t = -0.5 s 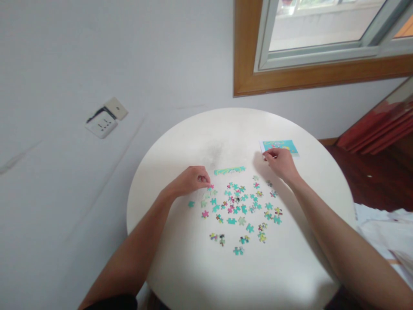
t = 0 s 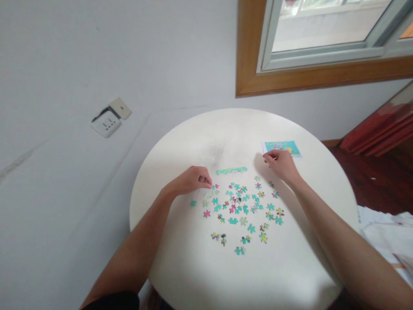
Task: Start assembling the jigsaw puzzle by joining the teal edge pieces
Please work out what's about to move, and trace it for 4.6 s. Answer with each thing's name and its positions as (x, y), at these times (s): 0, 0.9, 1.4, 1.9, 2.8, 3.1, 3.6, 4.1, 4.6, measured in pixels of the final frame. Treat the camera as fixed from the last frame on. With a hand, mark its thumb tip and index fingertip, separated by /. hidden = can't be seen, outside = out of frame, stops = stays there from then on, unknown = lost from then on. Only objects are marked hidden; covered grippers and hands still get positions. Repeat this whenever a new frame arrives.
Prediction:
teal puzzle piece: (193, 204) (193, 204) (193, 204) (193, 204) (193, 203) (205, 193) (228, 175) (231, 177) (231, 179)
left hand: (212, 188)/(212, 188) (211, 190)/(210, 190) (208, 202)/(201, 195) (208, 200)/(200, 194) (190, 201)/(194, 199) (208, 185)/(209, 186) (227, 173)/(225, 174) (229, 176)/(228, 176) (230, 176)/(231, 176)
right hand: (266, 156)/(264, 159) (261, 160)/(259, 164) (261, 160)/(260, 165) (261, 160)/(260, 166) (261, 160)/(259, 165) (259, 159)/(257, 164) (230, 179)/(230, 178) stops

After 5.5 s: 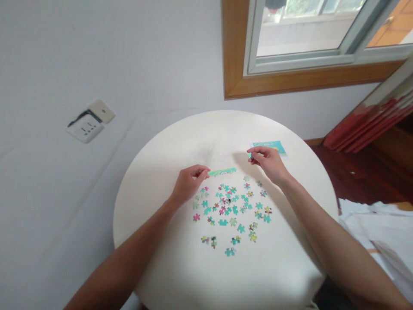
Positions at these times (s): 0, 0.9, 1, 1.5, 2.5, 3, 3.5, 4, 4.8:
teal puzzle piece: (250, 158) hidden hidden hidden hidden (203, 184) (185, 218) stops
left hand: (207, 172)/(210, 173) (204, 169)/(205, 169) (204, 169)/(205, 169) (205, 170)/(206, 170) (223, 190)/(223, 187) (202, 183)/(203, 182) (184, 215)/(185, 217) (184, 199)/(184, 200) (196, 200)/(197, 197)
right hand: (251, 153)/(248, 153) (270, 183)/(269, 182) (272, 184)/(270, 184) (274, 186)/(273, 186) (223, 189)/(231, 185) (231, 167)/(232, 171) (251, 152)/(251, 157) stops

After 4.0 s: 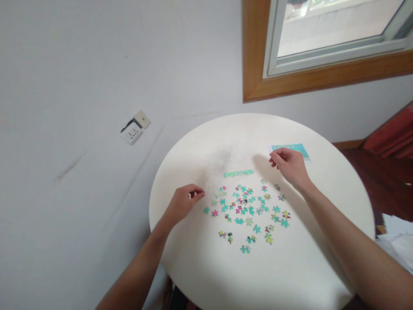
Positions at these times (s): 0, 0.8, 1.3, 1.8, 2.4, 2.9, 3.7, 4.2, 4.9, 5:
pale green puzzle piece: (217, 195) (217, 194) (219, 182) (229, 179) (242, 179) (240, 175) (255, 168) stops
left hand: (204, 194)/(204, 195) (214, 197)/(215, 194) (217, 191)/(216, 192) (228, 182)/(230, 179) (239, 180)/(240, 184) (238, 174)/(238, 176) (232, 176)/(237, 173) stops
right hand: (271, 153)/(271, 159) (272, 154)/(272, 159) (263, 161)/(262, 165) (259, 164)/(258, 168) (245, 177)/(246, 179) (241, 176)/(245, 177) (259, 168)/(256, 172) stops

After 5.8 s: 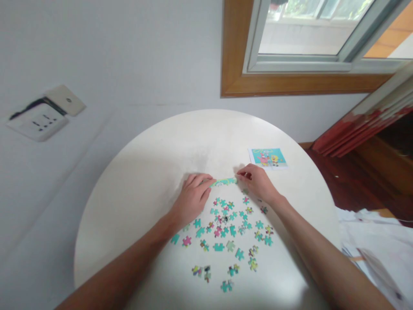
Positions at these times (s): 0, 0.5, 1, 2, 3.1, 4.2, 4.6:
pale green puzzle piece: (236, 177) (234, 179) (234, 179) (256, 172) (181, 214) stops
left hand: (210, 188)/(219, 182) (228, 194)/(235, 182) (227, 190)/(234, 184) (202, 186)/(204, 187) (178, 215)/(177, 217) (199, 190)/(201, 192) (201, 191)/(202, 192)
right hand: (240, 176)/(237, 176) (237, 181)/(235, 178) (238, 181)/(237, 178) (260, 176)/(259, 177) (254, 165)/(252, 170) (265, 159)/(262, 163) (265, 159)/(262, 163)

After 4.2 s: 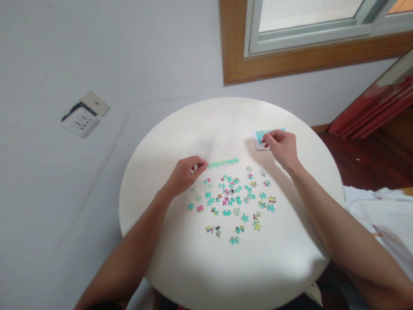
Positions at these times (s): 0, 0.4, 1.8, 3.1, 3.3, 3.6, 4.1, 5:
right hand: (265, 136)/(263, 141) (265, 137)/(263, 141) (260, 149)/(255, 149) (252, 156)/(250, 158) (252, 157)/(249, 159) (258, 151)/(255, 153) (259, 150)/(256, 152) (267, 161)/(264, 162)

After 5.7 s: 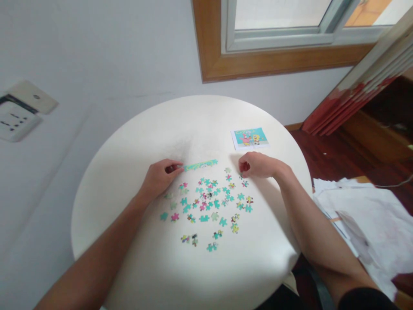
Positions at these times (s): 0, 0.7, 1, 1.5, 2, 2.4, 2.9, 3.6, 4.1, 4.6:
pale multicolored puzzle piece: (228, 171) (234, 173) (230, 170) (229, 179) (223, 173) (224, 169) stops
left hand: (183, 169)/(182, 165) (183, 170)/(183, 166) (180, 169)/(182, 166) (175, 175)/(174, 176) (172, 195)/(166, 190) (169, 198)/(167, 192) (164, 192)/(164, 191) (168, 207)/(175, 202) (167, 205)/(169, 202) (161, 222)/(165, 214)
right hand: (245, 175)/(243, 173) (237, 175)/(235, 177) (233, 172)/(232, 174) (232, 181)/(233, 184) (226, 174)/(228, 177) (226, 173)/(230, 175) stops

